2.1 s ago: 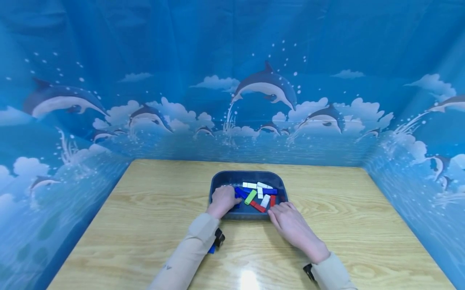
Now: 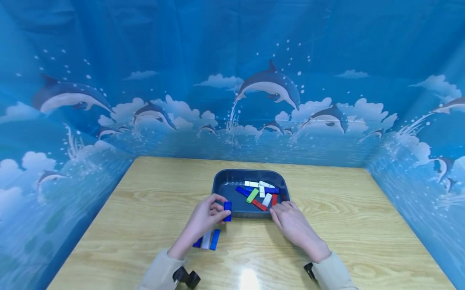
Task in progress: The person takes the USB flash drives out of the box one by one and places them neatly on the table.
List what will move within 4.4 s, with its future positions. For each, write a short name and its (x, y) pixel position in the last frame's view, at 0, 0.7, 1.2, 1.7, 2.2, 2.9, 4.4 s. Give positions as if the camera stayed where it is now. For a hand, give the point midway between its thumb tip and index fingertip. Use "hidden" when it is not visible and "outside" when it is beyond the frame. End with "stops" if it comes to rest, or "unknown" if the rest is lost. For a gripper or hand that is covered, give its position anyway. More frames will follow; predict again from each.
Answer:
dark blue USB flash drive: (227, 211) (226, 232) (226, 236) (223, 238) stops
left hand: (228, 207) (227, 230) (228, 234) (224, 235) (221, 219) (230, 194) (242, 193)

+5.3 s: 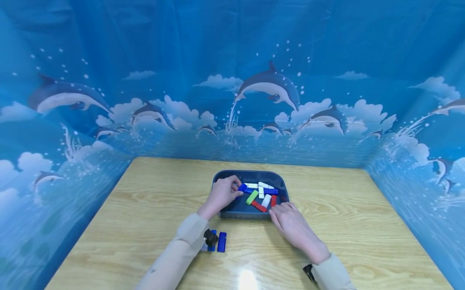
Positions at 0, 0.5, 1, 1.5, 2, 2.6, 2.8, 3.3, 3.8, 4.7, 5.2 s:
dark blue USB flash drive: (242, 188) (240, 192) (238, 201) (237, 219) (234, 237) (229, 242) stops
left hand: (241, 190) (239, 192) (239, 196) (237, 215) (237, 233) (232, 238) (232, 232) (233, 208) (246, 194) (250, 195) (247, 198)

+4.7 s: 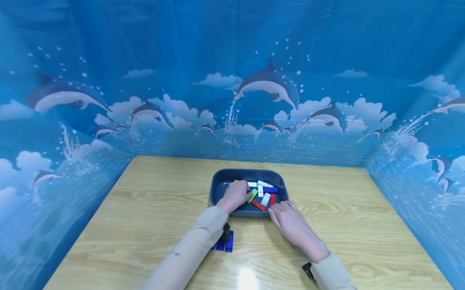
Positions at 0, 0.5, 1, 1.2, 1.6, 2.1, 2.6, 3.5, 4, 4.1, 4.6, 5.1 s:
green USB flash drive: (252, 196) (252, 194) (247, 192) (247, 190) (249, 195) (249, 205) (249, 217) (242, 236) (240, 240) stops
left hand: (250, 194) (247, 197) (246, 192) (246, 190) (249, 194) (249, 201) (249, 213) (244, 233) (240, 236) (240, 237) (236, 224) (232, 205)

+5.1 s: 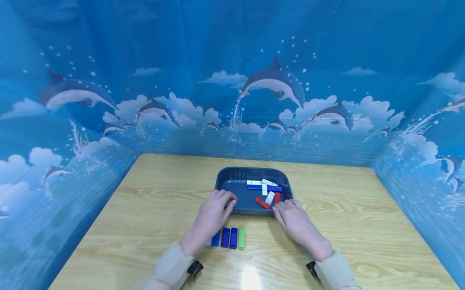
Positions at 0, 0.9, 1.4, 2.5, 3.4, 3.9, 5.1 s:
red USB flash drive: (262, 203) (262, 203) (262, 203) (262, 203) (258, 203) (260, 190) (257, 234)
right hand: (274, 214) (273, 213) (274, 213) (263, 198) (260, 203) (258, 189) (254, 232)

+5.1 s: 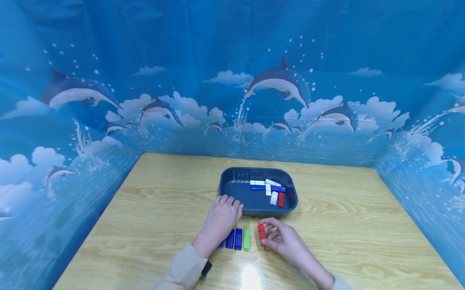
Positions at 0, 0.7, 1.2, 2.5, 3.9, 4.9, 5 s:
red USB flash drive: (262, 235) (255, 239) stops
white USB flash drive: (274, 198) (274, 198) (274, 198) (273, 198) (268, 193) (270, 204) (270, 208)
right hand: (260, 233) (254, 239) (253, 232) (277, 198) (266, 190) (268, 200) (268, 204)

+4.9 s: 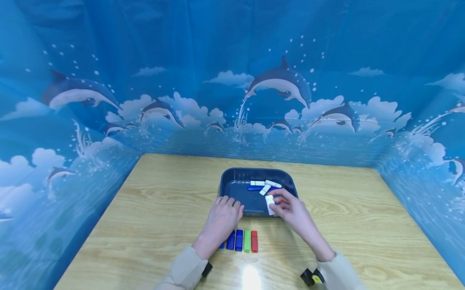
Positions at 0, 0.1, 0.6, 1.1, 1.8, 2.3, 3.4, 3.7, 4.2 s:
white USB flash drive: (270, 205) (270, 209) (268, 228) (266, 236) (263, 241) stops
right hand: (269, 200) (268, 204) (267, 224) (263, 234) (260, 238) (262, 229) (268, 187) (266, 188) (264, 189)

